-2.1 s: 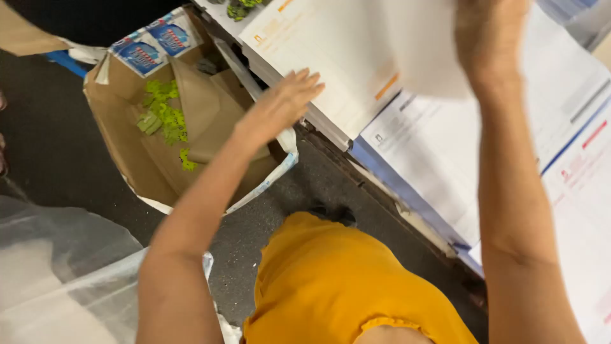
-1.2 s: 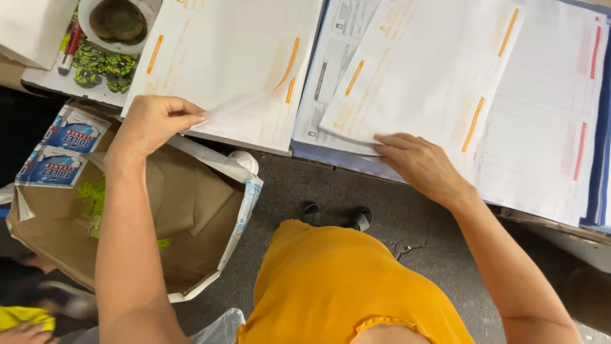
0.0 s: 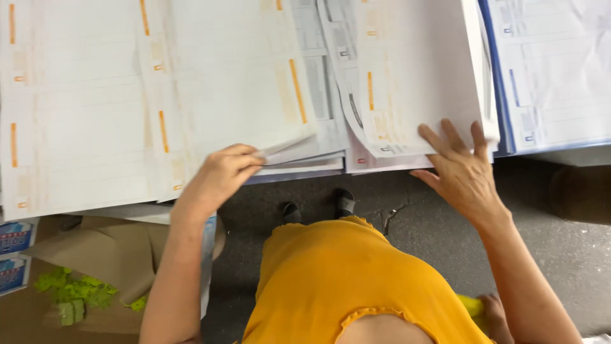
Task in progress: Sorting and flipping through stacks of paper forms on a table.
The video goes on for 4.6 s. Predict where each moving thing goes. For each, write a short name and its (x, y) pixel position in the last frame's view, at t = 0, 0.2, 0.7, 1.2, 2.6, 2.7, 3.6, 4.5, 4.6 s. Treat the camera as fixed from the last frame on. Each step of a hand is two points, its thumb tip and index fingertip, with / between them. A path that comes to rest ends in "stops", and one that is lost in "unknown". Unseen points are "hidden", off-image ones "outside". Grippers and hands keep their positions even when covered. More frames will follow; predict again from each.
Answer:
set of orange-topped paper forms: (420, 72) (464, 73) (437, 80) (480, 52) (532, 45) (504, 68) (583, 68) (607, 60) (603, 48)
set of orange-topped paper forms: (224, 76) (236, 73) (185, 76) (293, 97) (290, 58) (291, 56) (413, 73) (424, 48) (430, 34)
left hand: (261, 170)/(265, 161) (261, 166)/(258, 159) (178, 136)/(167, 129) (353, 179)/(370, 161) (274, 128)/(267, 115) (284, 127)/(275, 108) (459, 129)/(480, 112) (439, 148)/(433, 143) (437, 149)/(426, 144)
right hand: (416, 168)/(429, 161) (447, 171)/(437, 162) (432, 159)/(441, 163) (514, 80)/(492, 68) (579, 124)/(566, 106) (501, 168)/(520, 168) outside (582, 139)/(576, 132) (577, 142)/(568, 138)

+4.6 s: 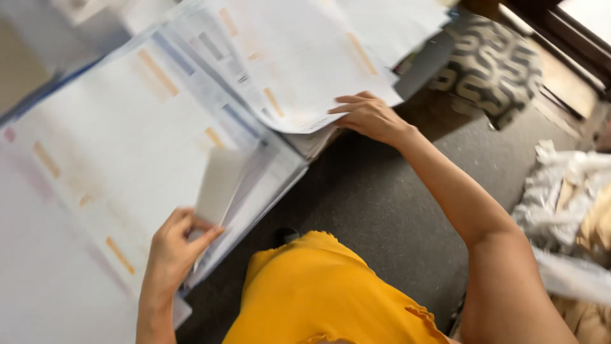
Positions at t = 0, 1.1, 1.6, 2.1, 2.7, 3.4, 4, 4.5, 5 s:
set of orange-topped paper forms: (296, 57) (241, 105) (194, 93) (218, 68) (243, 43) (257, 9) outside outside outside
left hand: (219, 230)/(210, 230) (237, 211)/(251, 191) (264, 218)/(281, 196) (318, 156)/(313, 133) (300, 144)/(300, 146) (311, 95)/(303, 98) (134, 9)/outside (170, 35)/(147, 16) (173, 32)/outside
right hand: (340, 129)/(335, 127) (259, 198)/(233, 187) (265, 146)/(248, 108) unknown

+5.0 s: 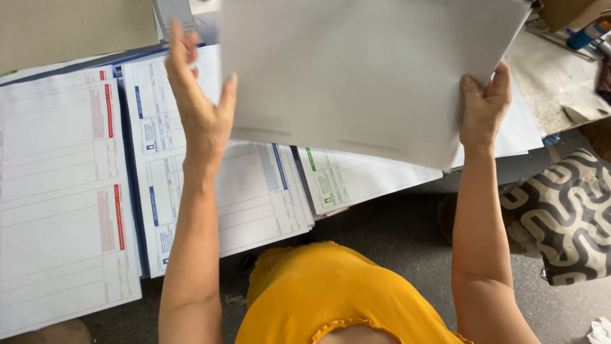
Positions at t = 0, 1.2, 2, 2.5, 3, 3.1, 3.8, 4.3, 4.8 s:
set of orange-topped paper forms: hidden hidden outside outside outside outside outside outside (82, 273)
left hand: (235, 80)/(193, 38) (166, 238)/(164, 224) outside outside outside outside outside outside outside
right hand: (464, 78)/(481, 62) (271, 112)/(263, 102) outside outside outside outside outside outside outside

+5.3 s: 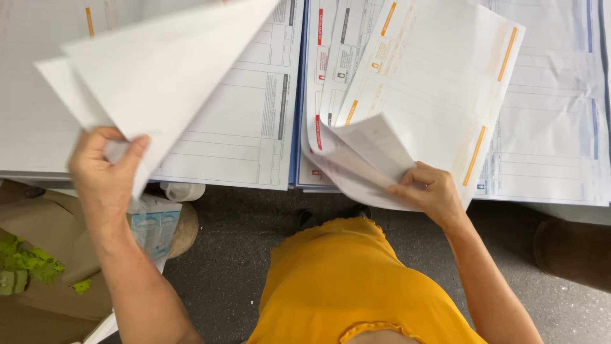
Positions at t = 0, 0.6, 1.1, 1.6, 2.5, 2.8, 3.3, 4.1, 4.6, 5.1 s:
set of orange-topped paper forms: (425, 100) (516, 73) (466, 105) (471, 110) (533, 85) (529, 98) (509, 102) outside outside (607, 98)
set of orange-topped paper forms: (162, 76) (294, 94) (311, 85) (279, 82) (302, 74) (305, 76) (355, 56) (465, 95) (432, 66) (479, 76)
left hand: (137, 138)/(130, 139) (330, 172)/(342, 163) (324, 173)/(320, 167) (254, 134)/(250, 132) (261, 123)/(259, 125) (266, 121)/(257, 113) (331, 104)/(342, 73) (477, 173)/(480, 169) (403, 153)/(395, 150) (402, 136)/(404, 109)
right hand: (392, 188)/(401, 187) (488, 163)/(465, 158) (555, 172)/(561, 174) (562, 171)/(580, 174) (489, 200)/(504, 192) (492, 192)/(493, 186) (502, 156)/(500, 157) outside (593, 185)/(589, 183) (582, 190)/(586, 182)

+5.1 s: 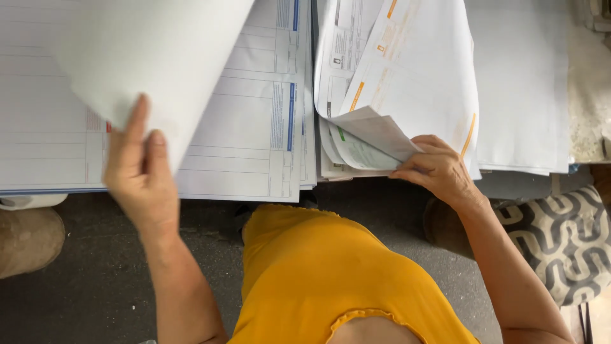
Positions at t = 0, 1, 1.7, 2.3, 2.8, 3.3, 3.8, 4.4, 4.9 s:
set of orange-topped paper forms: (406, 86) (416, 66) (408, 39) (423, 33) (433, 28) (418, 19) (489, 54) (513, 105) hidden
set of orange-topped paper forms: (153, 67) (311, 120) (340, 92) hidden hidden hidden hidden hidden hidden
left hand: (163, 135)/(135, 105) (386, 174)/(375, 172) (389, 146)/(382, 143) (358, 24)/outside outside outside (287, 67)/(283, 34) (281, 162)/(263, 128) (66, 239)/(55, 221)
right hand: (398, 176)/(403, 168) (416, 151)/(399, 140) (468, 59)/(432, 66) unknown

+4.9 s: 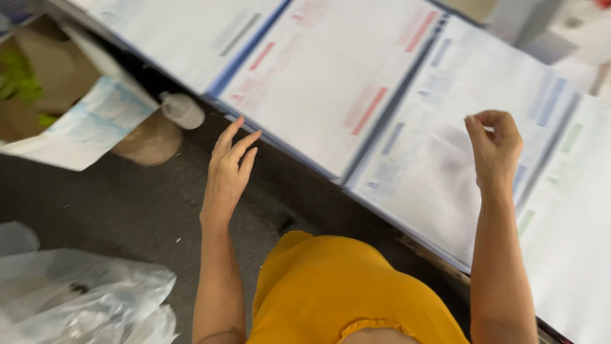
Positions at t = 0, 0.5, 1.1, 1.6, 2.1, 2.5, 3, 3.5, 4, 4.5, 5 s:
set of orange-topped paper forms: hidden hidden outside outside outside outside outside (134, 9) (246, 74) (274, 88) (264, 84)
set of orange-topped paper forms: hidden hidden hidden hidden outside outside outside outside outside (124, 6) outside
left hand: (256, 149)/(258, 132) (151, 164)/(154, 147) (65, 152)/(70, 138) outside outside outside outside (19, 4)/outside (99, 98)/(112, 79) (96, 67)/(90, 61) outside
right hand: (476, 121)/(483, 115) (274, 56)/(285, 60) (51, 32)/(49, 10) outside outside (48, 57)/(54, 39) (64, 61)/(69, 57) (144, 32)/(149, 22) (222, 153)/(227, 153) (237, 173)/(247, 166) (228, 171)/(232, 164)

